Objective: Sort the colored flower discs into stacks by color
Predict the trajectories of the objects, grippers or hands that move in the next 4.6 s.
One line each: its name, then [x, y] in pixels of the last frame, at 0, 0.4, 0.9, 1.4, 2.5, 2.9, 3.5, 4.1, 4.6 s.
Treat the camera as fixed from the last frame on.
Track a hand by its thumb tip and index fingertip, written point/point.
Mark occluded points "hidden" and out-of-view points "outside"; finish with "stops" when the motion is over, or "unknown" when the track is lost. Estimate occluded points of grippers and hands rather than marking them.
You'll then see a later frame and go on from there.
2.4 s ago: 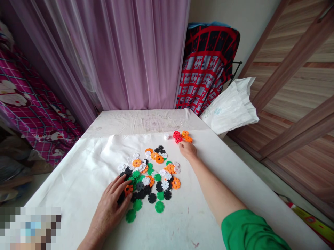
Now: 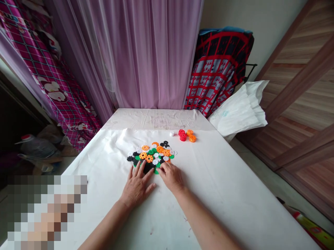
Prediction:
black flower disc: hidden hidden [172, 158] [177, 164] stops
left hand: [154, 185]/[153, 170] [149, 176]/[153, 166] [147, 174]/[150, 170] [128, 157]/[128, 153] [129, 157]/[130, 153] stops
right hand: [160, 167]/[161, 170] [165, 165]/[162, 158] [173, 162]/[173, 157] [174, 166]/[172, 164] [180, 165]/[181, 162] [180, 166]/[180, 162] [178, 156]/[177, 153] [174, 152]/[174, 150] [179, 154]/[177, 149]

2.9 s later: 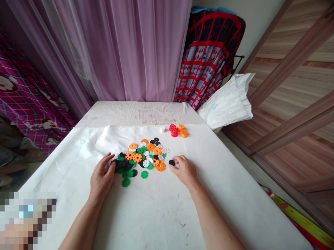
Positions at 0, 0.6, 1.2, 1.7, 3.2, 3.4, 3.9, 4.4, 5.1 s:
white flower disc: [166, 151] [166, 151] [166, 150] [170, 149] stops
white flower disc: hidden hidden hidden hidden hidden hidden hidden [162, 160] [170, 145]
right hand: [173, 165]/[172, 160] [170, 154]/[169, 150] [166, 150]/[165, 147] [170, 151]/[168, 147] [171, 147]/[171, 144] [167, 148]/[165, 144] [157, 154]/[153, 155] [162, 163]/[160, 160] [167, 150]/[168, 143]

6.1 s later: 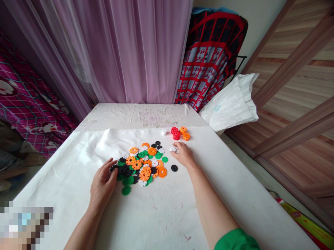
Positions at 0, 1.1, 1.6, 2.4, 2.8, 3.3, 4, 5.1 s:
right hand: [172, 151]/[171, 146] [175, 150]/[174, 148] [174, 151]/[172, 148] [144, 178]/[146, 171] [141, 181]/[142, 174] [142, 183]/[142, 175] [141, 182]/[140, 175] [150, 174]/[147, 176]

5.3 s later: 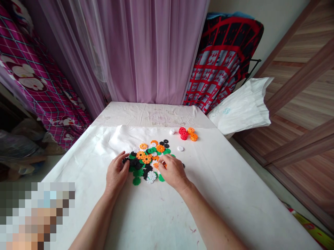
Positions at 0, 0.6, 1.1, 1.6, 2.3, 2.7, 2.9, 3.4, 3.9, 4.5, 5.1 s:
orange flower disc: [162, 163] [185, 150] [186, 156] stops
green flower disc: [161, 178] [161, 178] [161, 178] [161, 177] [160, 177] [172, 163] [177, 145] [174, 145] stops
green flower disc: [173, 156] [173, 156] [173, 156] [173, 156] [173, 156] [173, 156] [173, 156] [173, 156] [173, 156] [175, 143] [174, 144]
right hand: [163, 164]/[159, 165] [188, 150]/[186, 150] [190, 154]/[189, 155] [160, 181]/[162, 177] [161, 178]/[160, 177] [172, 166]/[171, 162] [178, 147]/[178, 145] [175, 150]/[174, 151] [172, 159]/[172, 156] [175, 146]/[174, 144] [175, 146]/[173, 143]

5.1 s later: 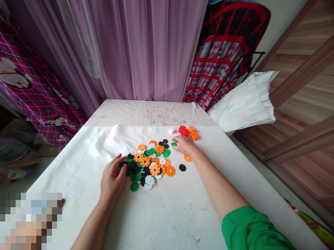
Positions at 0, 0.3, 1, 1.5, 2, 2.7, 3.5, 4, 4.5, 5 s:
green flower disc: [167, 152] [167, 152] [175, 143] [174, 143] hidden hidden hidden [174, 145] hidden hidden
green flower disc: hidden hidden [167, 152] [167, 152] [168, 151] [175, 142] [174, 143] [174, 143] hidden hidden
green flower disc: hidden hidden hidden hidden hidden [150, 152] [150, 152] [150, 151] [174, 142] [174, 143]
right hand: [175, 146]/[173, 142] [165, 154]/[168, 152] [176, 144]/[173, 138] [175, 145]/[172, 140] [170, 149]/[170, 148] [176, 144]/[176, 141] [173, 146]/[171, 141] [150, 155]/[147, 151] [176, 143]/[174, 139] [175, 145]/[173, 142]

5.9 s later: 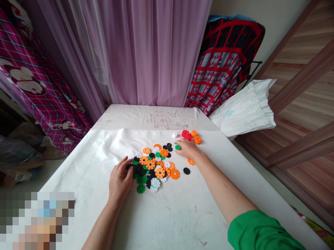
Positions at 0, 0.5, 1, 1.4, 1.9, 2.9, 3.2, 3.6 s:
green flower disc: [158, 155] [158, 154] [173, 146] [178, 146] stops
orange flower disc: [164, 153] [164, 153] [164, 153] [164, 153] [164, 153] [161, 153] [180, 153] [201, 167]
right hand: [177, 149]/[174, 145] [158, 157]/[156, 155] [173, 148]/[170, 145] [180, 147]/[177, 144] [178, 149]/[173, 145] [161, 157]/[161, 152] [181, 158]/[178, 152] [202, 172]/[200, 165]

